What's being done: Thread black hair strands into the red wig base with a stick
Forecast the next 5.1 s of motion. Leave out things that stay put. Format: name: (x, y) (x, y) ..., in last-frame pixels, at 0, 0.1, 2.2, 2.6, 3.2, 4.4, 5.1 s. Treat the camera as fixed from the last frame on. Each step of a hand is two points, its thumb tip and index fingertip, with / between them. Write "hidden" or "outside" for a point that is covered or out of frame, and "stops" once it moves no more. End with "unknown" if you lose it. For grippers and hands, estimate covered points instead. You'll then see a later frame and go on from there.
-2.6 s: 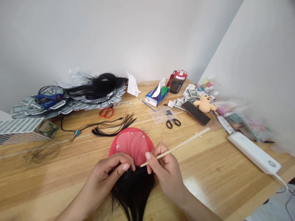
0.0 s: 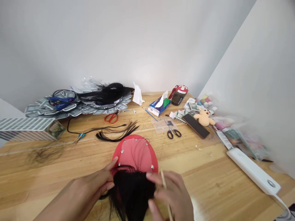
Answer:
long wooden stick: (167, 196) (166, 191) (157, 190) (160, 191) (159, 191) (151, 161) (148, 161)
small lock of black hair: (104, 195) (104, 196) hidden hidden (84, 190) hidden hidden
right hand: (149, 196)/(148, 201) (155, 187)/(153, 187) (150, 179)/(145, 178) (153, 176)/(146, 177) (153, 180)/(146, 178) (138, 137)/(136, 142) (136, 136)/(136, 144)

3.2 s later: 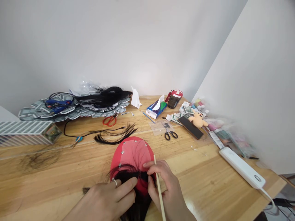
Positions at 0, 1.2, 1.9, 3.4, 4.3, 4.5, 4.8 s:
long wooden stick: (159, 188) (151, 161) (148, 161) hidden (132, 163) (129, 157) (134, 154)
left hand: (116, 192)/(131, 202) (130, 188)/(124, 200) (130, 187)/(121, 199) (130, 187)/(121, 202) (131, 188)/(127, 202) stops
right hand: (154, 179)/(147, 176) (138, 139)/(136, 143) (136, 138)/(136, 145) unknown

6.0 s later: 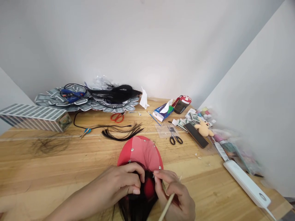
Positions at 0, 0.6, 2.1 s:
long wooden stick: (169, 203) (160, 204) (164, 192)
right hand: (159, 178)/(164, 199) (156, 178)/(155, 202) (157, 189)/(146, 194)

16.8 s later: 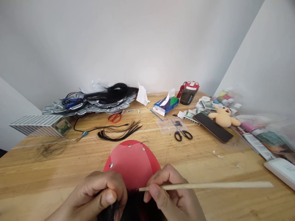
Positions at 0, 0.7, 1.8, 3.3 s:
long wooden stick: hidden (203, 184) (185, 164) (192, 172)
small lock of black hair: (115, 207) (114, 200) (116, 202) (110, 196)
left hand: (113, 190)/(117, 215) (116, 182)/(119, 206) (120, 186)/(116, 208) (116, 175)/(114, 197)

